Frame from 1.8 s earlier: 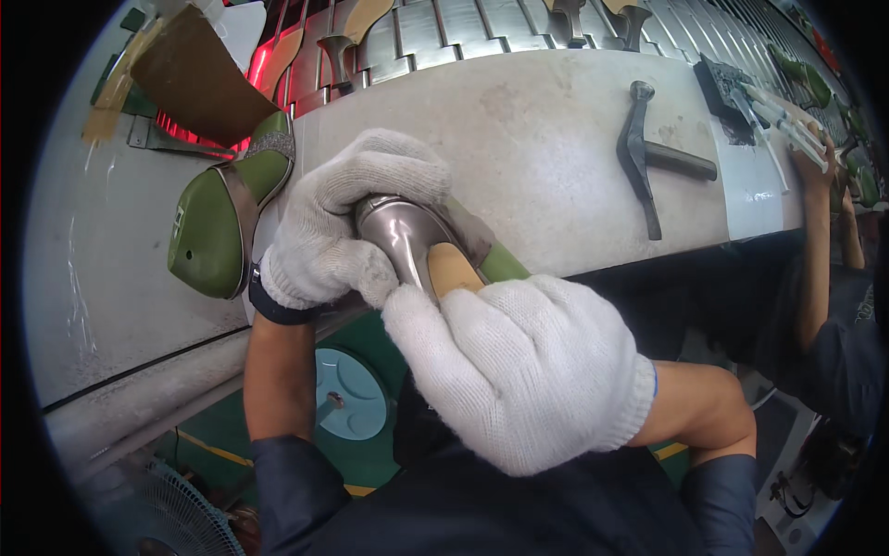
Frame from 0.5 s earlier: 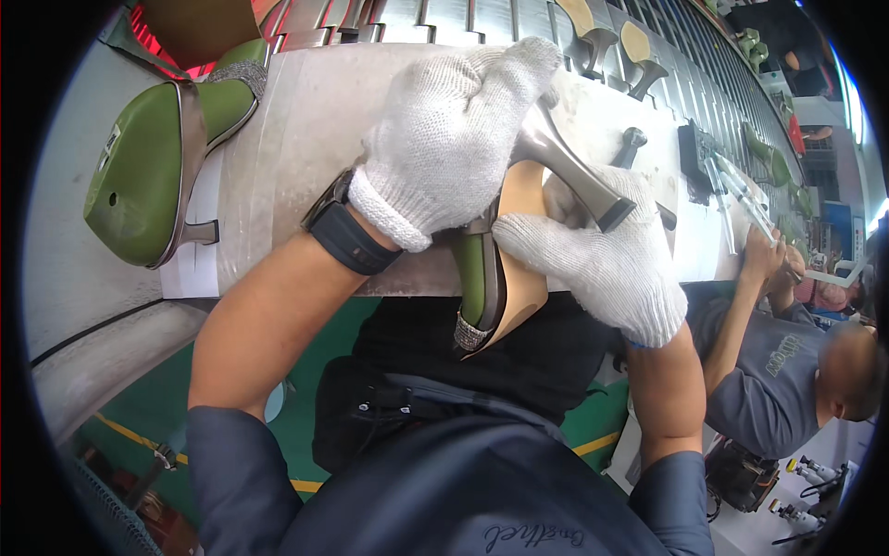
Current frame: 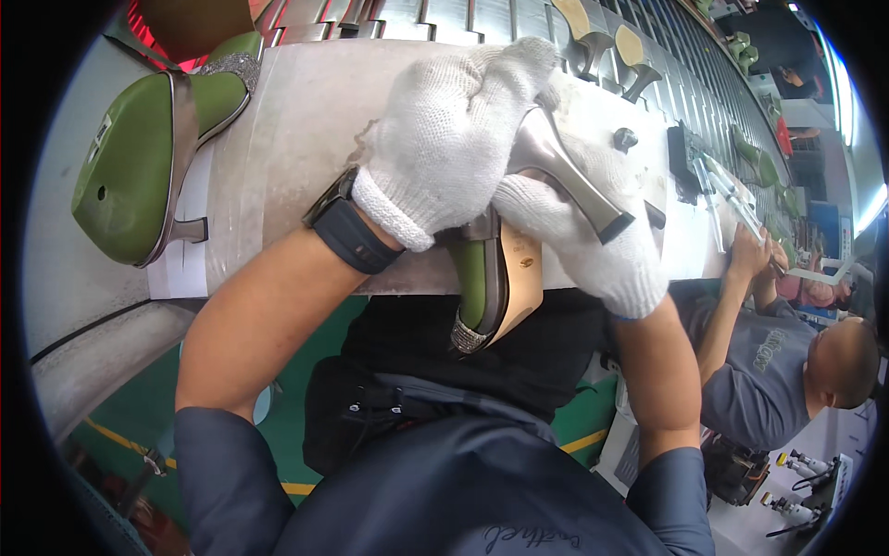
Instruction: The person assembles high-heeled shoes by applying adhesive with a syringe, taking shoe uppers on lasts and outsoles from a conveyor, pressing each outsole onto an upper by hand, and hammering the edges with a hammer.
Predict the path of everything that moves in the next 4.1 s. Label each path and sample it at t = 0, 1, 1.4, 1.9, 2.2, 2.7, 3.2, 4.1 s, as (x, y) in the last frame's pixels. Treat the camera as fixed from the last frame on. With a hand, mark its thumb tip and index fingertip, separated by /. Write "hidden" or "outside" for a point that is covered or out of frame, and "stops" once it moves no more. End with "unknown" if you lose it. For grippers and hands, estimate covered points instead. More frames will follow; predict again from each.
green high-heeled shoe on last with metallic heel: (503, 236) (481, 220) (457, 194) (463, 195) (467, 184) (458, 184) (494, 177) (545, 192)
black cobbler's hammer: (628, 150) (628, 150) (628, 150) (628, 150) (628, 150) (628, 150) (628, 150) (676, 224)
left hand: (538, 50)/(549, 103) (472, 175)/(443, 79) (421, 256)/(397, 188) (435, 226)/(437, 192) (445, 221)/(432, 193) (443, 205)/(431, 167) (501, 209)/(492, 117) (540, 230)/(570, 113)
right hand: (488, 205)/(499, 146) (478, 280)/(493, 169) (504, 225)/(514, 180) (479, 221)/(499, 209) (491, 194)/(504, 141) (498, 223)/(487, 135) (538, 211)/(550, 127) (636, 203)/(632, 170)

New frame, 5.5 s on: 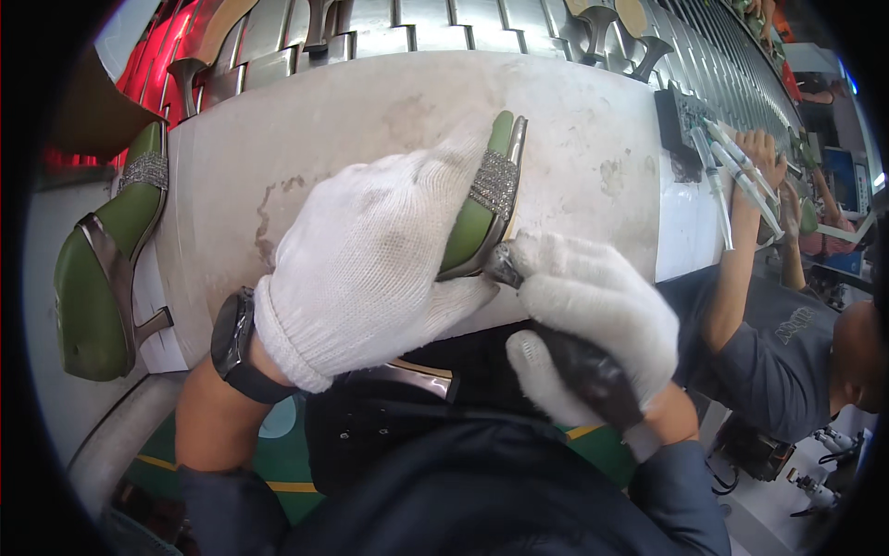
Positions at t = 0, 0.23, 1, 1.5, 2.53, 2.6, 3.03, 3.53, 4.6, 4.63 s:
green high-heeled shoe on last with metallic heel: (469, 236) (467, 240) (436, 257) (446, 247) (453, 233) (462, 230) (444, 177) (573, 382) (392, 255) (397, 250)
black cobbler's hammer: (581, 361) (510, 403) (519, 408) (509, 422) (677, 202) (714, 240) (649, 213) (766, 519) (584, 467) (577, 463)
left hand: (470, 266)/(484, 120) (455, 269)/(484, 127) (411, 261)/(417, 170) (424, 249)/(433, 168) (494, 253)/(465, 153) (499, 252)/(469, 152) (549, 283)/outside (611, 362)/(729, 285) (444, 320)/(441, 300) (443, 322)/(443, 302)
right hand: (516, 325)/(527, 288) (459, 348)/(468, 324) (464, 363)/(466, 332) (444, 377)/(442, 357) (644, 132)/(603, 116) (644, 180)/(616, 153) (608, 161)/(584, 147) (678, 529)/(753, 489) (533, 453)/(558, 413) (517, 462)/(538, 422)

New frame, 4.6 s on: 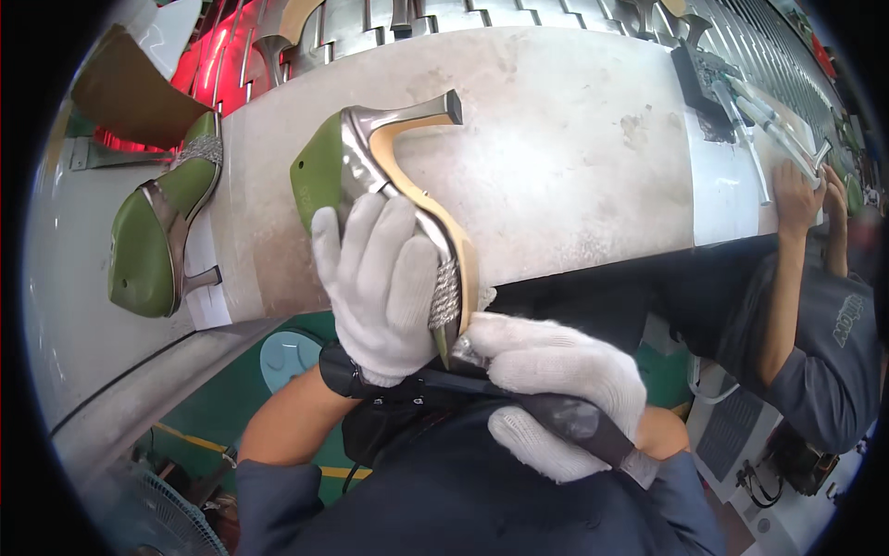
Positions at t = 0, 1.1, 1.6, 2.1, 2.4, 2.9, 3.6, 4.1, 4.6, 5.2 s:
green high-heeled shoe on last with metallic heel: (389, 195) (392, 228) (408, 220) (414, 229) (420, 237) (441, 244) (423, 234) (444, 224) outside outside
black cobbler's hammer: (563, 414) (533, 112) (500, 85) (464, 69) (500, 100) (728, 179) (603, 253) (617, 187) (654, 132) (654, 132)
tan outsole with metallic heel: (638, 11) (638, 11) (638, 11) (638, 11) (638, 11) (638, 11) (638, 11) (638, 11) (638, 11) outside
left hand: (444, 269)/(418, 229) (464, 271)/(454, 293) (420, 287)/(388, 167) (421, 279)/(372, 120) (412, 282)/(383, 126) (428, 263)/(446, 165) (424, 264)/(437, 159) (467, 251)/(495, 176) (538, 52)/(515, 23) (539, 171)/(542, 99)
right hand: (499, 408)/(509, 352) (502, 186)/(479, 174) (504, 41)/(466, 55) (444, 33)/(439, 46) (485, 22)/(464, 76) (690, 143)/(647, 154) (628, 220)/(562, 202) (617, 180)/(601, 119) outside outside

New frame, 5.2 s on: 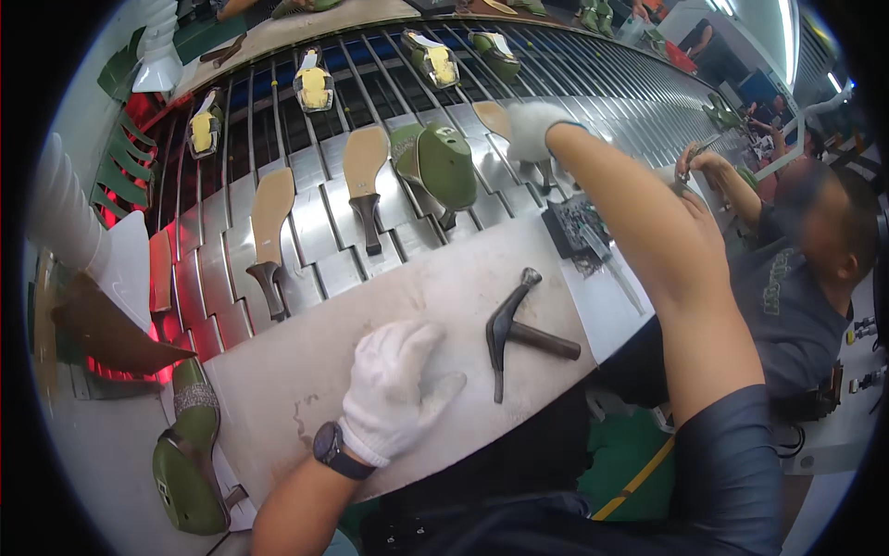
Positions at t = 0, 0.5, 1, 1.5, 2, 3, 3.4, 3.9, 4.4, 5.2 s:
green shoe upper on last with glued underside: (432, 60) (432, 60) (427, 66) (415, 82) (238, 432) (281, 479) (285, 475) (306, 472) (357, 553) outside
tan outsole with metallic heel: (500, 124) (451, 38) (414, 62) (537, 104) (410, 375) (381, 357) (381, 350) (486, 466) (438, 552) outside
left hand: (447, 375)/(434, 326) (449, 396)/(436, 344) (446, 387)/(434, 343) (419, 369)/(398, 335) (315, 427)/(273, 400) (321, 504)/(247, 423) (326, 503)/(253, 419) (355, 507)/(289, 401) outside/(330, 478) outside/(355, 515)
right hand: (512, 141)/(516, 131) (451, 57)/(465, 50) (428, 73)/(442, 49) (483, 111)/(473, 115) (389, 361)/(370, 373) (381, 384)/(387, 403) (391, 407)/(397, 391) (500, 465)/(481, 457) outside outside

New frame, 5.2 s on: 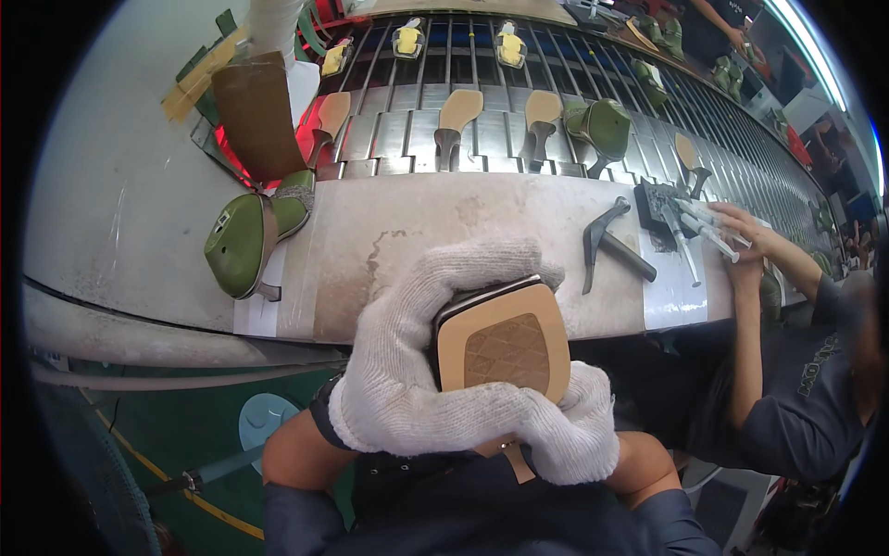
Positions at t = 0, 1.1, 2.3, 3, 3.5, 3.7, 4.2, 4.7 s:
green shoe upper on last with glued underside: (479, 295) (482, 295) hidden (438, 274) (416, 299) (386, 323) (394, 324) (478, 287)
tan outsole with metallic heel: (503, 364) (493, 371) (438, 304) (493, 249) (393, 344) (361, 379) (365, 377) (482, 234)
left hand: (539, 411)/(512, 238) (444, 299)/(493, 252) (335, 143)/(445, 153) (430, 177)/(475, 117) (318, 266)/(372, 237) (306, 297)/(339, 279) (333, 306)/(345, 293) (369, 252)/(399, 230)
right hand: (498, 389)/(475, 399) (494, 389)/(492, 412) (475, 323)/(456, 322) (520, 237)/(490, 240) (443, 378)/(442, 374) (391, 404)/(412, 396) (390, 404)/(418, 405) (599, 242)/(558, 231)

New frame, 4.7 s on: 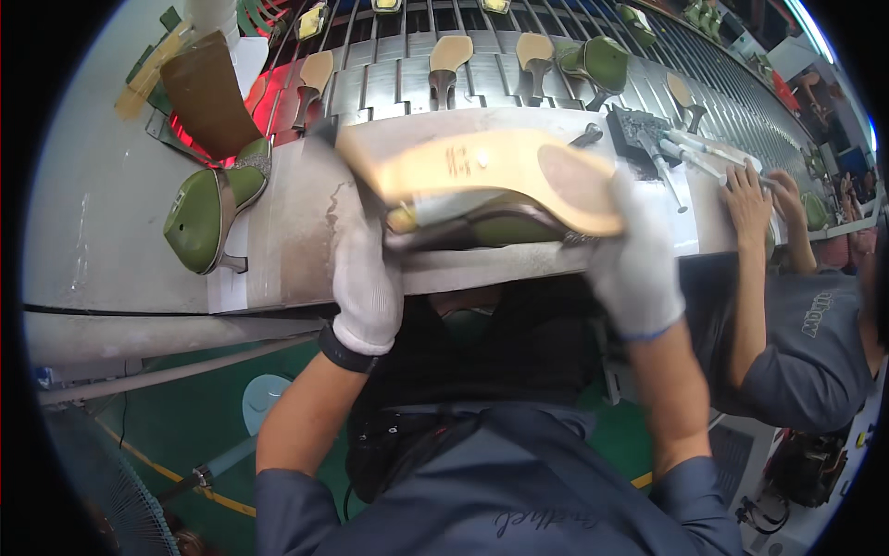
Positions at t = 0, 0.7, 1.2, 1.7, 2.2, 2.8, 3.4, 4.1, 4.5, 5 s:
green shoe upper on last with glued underside: (486, 227) (397, 256) (398, 256) (391, 266) (430, 252) (435, 259) (443, 254) (433, 215) (431, 221) (427, 229)
tan outsole with metallic heel: (486, 167) (426, 268) (420, 258) (412, 265) (463, 251) (470, 247) (480, 251) (448, 243) (446, 243) (433, 276)
left hand: (356, 200)/(387, 173) (345, 145)/(419, 159) (342, 148)/(431, 166) (365, 145)/(393, 146) (406, 129)/(432, 133) (434, 158)/(444, 125) (436, 133)/(448, 126) (420, 289)/(401, 222) (431, 289)/(405, 221) (448, 291)/(414, 231)
right hand: (620, 171)/(571, 161) (436, 267)/(421, 231) (450, 267)/(421, 218) (424, 183)/(417, 158) (432, 175)/(455, 158) (458, 189)/(456, 159) (446, 223)/(445, 189) (447, 250)/(435, 180) (444, 265)/(432, 192) (442, 263)/(433, 202)

